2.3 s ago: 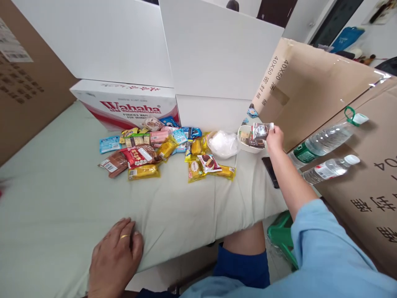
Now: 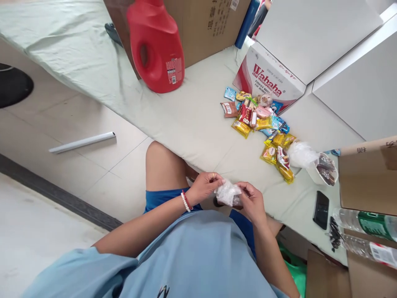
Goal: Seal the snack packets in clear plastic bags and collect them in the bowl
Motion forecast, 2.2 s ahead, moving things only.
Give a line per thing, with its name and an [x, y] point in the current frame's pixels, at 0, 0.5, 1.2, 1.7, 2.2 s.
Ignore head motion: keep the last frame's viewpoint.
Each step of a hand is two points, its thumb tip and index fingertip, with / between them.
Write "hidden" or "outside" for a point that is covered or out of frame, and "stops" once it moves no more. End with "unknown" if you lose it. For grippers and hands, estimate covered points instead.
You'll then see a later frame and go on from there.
empty clear plastic bag: [228, 194] [237, 196] [229, 187] [222, 192] [213, 191]
left hand: [227, 179]/[220, 185] [223, 191]/[228, 181] [222, 172]/[216, 178] [225, 175]/[219, 180] [222, 173]/[217, 179]
right hand: [238, 189]/[238, 184] [244, 188]/[244, 190] [248, 186]/[247, 184] [239, 184]/[238, 186] [270, 178]/[269, 174]

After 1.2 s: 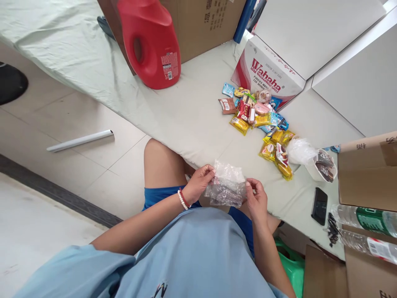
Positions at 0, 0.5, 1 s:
empty clear plastic bag: [226, 184] [220, 189] [210, 188]
right hand: [246, 183]/[245, 181] [236, 180]/[236, 183] [268, 174]/[267, 171]

